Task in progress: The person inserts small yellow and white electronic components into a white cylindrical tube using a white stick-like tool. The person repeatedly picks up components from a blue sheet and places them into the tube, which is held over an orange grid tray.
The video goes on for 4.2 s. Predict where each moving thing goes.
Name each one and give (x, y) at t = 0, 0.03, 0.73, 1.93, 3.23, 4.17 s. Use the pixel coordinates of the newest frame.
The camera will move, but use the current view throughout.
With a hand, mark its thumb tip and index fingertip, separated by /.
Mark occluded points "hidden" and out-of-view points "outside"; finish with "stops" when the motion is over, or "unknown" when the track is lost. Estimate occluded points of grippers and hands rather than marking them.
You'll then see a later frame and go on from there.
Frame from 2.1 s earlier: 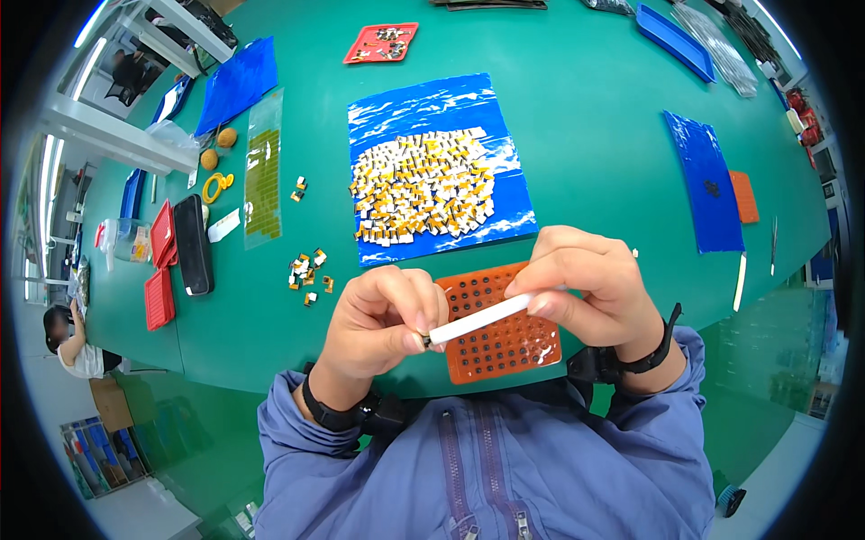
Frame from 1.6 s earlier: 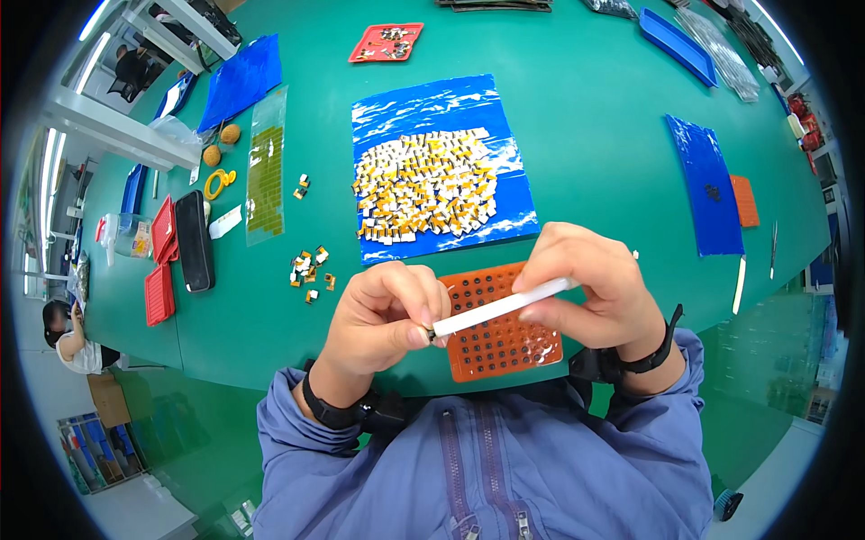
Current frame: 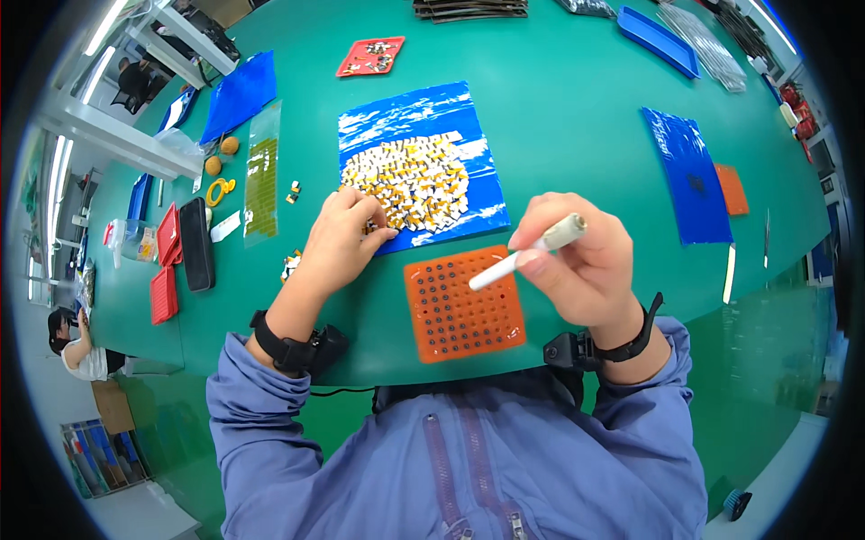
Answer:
white stick tool: (522, 256) (526, 266) (487, 316) (457, 279) (459, 291) (476, 308)
small yellow and white component: hidden hidden (391, 267) (385, 308) (388, 312) (293, 273)
left hand: (387, 233)/(376, 224) (388, 235)/(376, 226) (389, 270)/(380, 265) (378, 303)/(375, 296) (380, 311)/(378, 301) (287, 277)/(282, 272)
right hand: (508, 266)/(520, 253) (503, 277)/(517, 263) (460, 340)/(480, 312) (479, 275)/(482, 262) (481, 291)/(484, 273) (449, 324)/(468, 306)

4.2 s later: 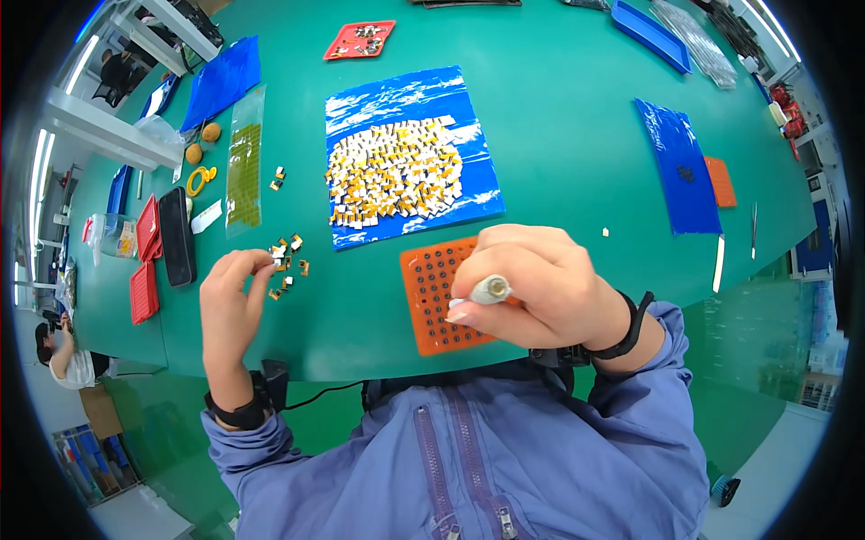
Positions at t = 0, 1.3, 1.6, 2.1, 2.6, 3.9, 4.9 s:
white stick tool: (480, 294) (512, 237) (461, 252) (463, 254) (461, 271) (457, 275) (481, 221)
small yellow and white component: hidden (360, 222) (360, 273) (383, 290) (389, 300) (383, 306) hidden
left hand: (270, 269)/(265, 263) (359, 221)/(347, 215) (352, 270)/(346, 260) (374, 292)/(367, 278) (382, 301)/(374, 290) (378, 306)/(370, 295) (321, 251)/(313, 246)
right hand: (451, 312)/(472, 292) (505, 242)/(513, 230) (485, 261)/(482, 238) (489, 255)/(484, 239) (490, 263)/(489, 254) (487, 274)/(482, 259) (494, 228)/(499, 215)

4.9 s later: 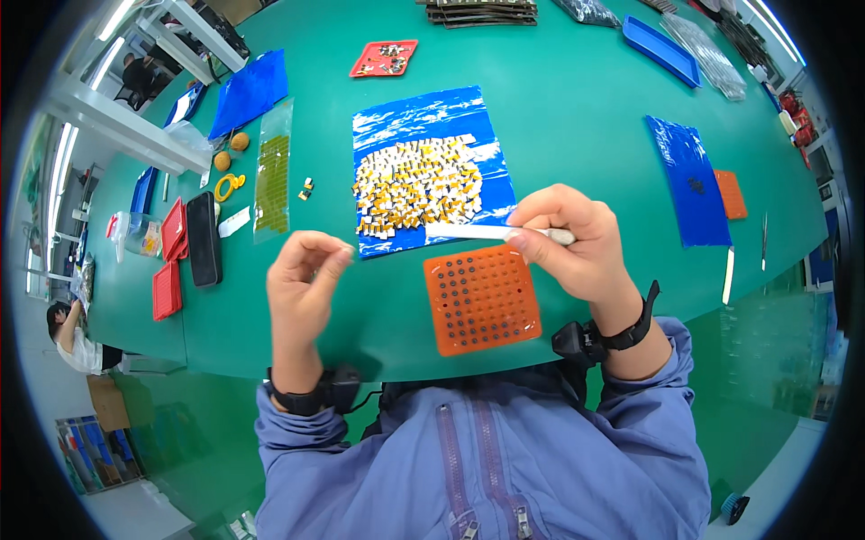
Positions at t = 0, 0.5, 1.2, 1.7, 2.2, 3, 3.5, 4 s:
white stick tool: (499, 234) (523, 239) (487, 261) (476, 257) (474, 258) (472, 269) stops
small yellow and white component: hidden hidden (392, 243) (397, 289) (400, 292) (405, 297) stops
left hand: (349, 258)/(341, 253) (386, 235)/(377, 222) (390, 249)/(381, 247) (383, 282)/(384, 276) unknown
right hand: (511, 240)/(515, 228) (515, 238)/(524, 232) (465, 281)/(495, 267) (502, 259)/(497, 242) (498, 255)/(494, 238) (493, 268)/(495, 251) stops

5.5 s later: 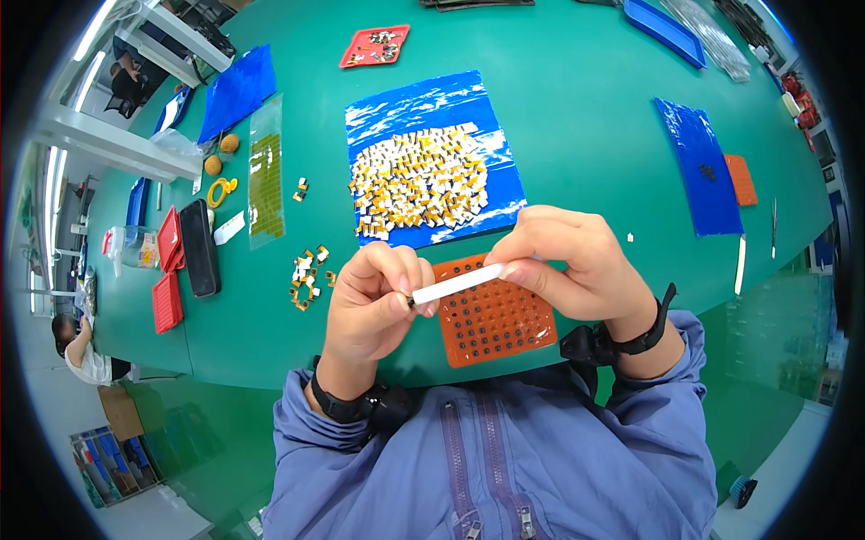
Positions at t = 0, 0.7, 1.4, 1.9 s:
white stick tool: (478, 277) (533, 229) (488, 288) (490, 256)
small yellow and white component: hidden hidden (378, 235) (401, 289)
left hand: (398, 299)/(394, 289) (346, 255)/(339, 245) (379, 242)/(370, 238) (381, 290)/(383, 279)
right hand: (503, 272)/(503, 265) (522, 240)/(526, 229) (468, 319)/(495, 297) (516, 261)/(509, 240)

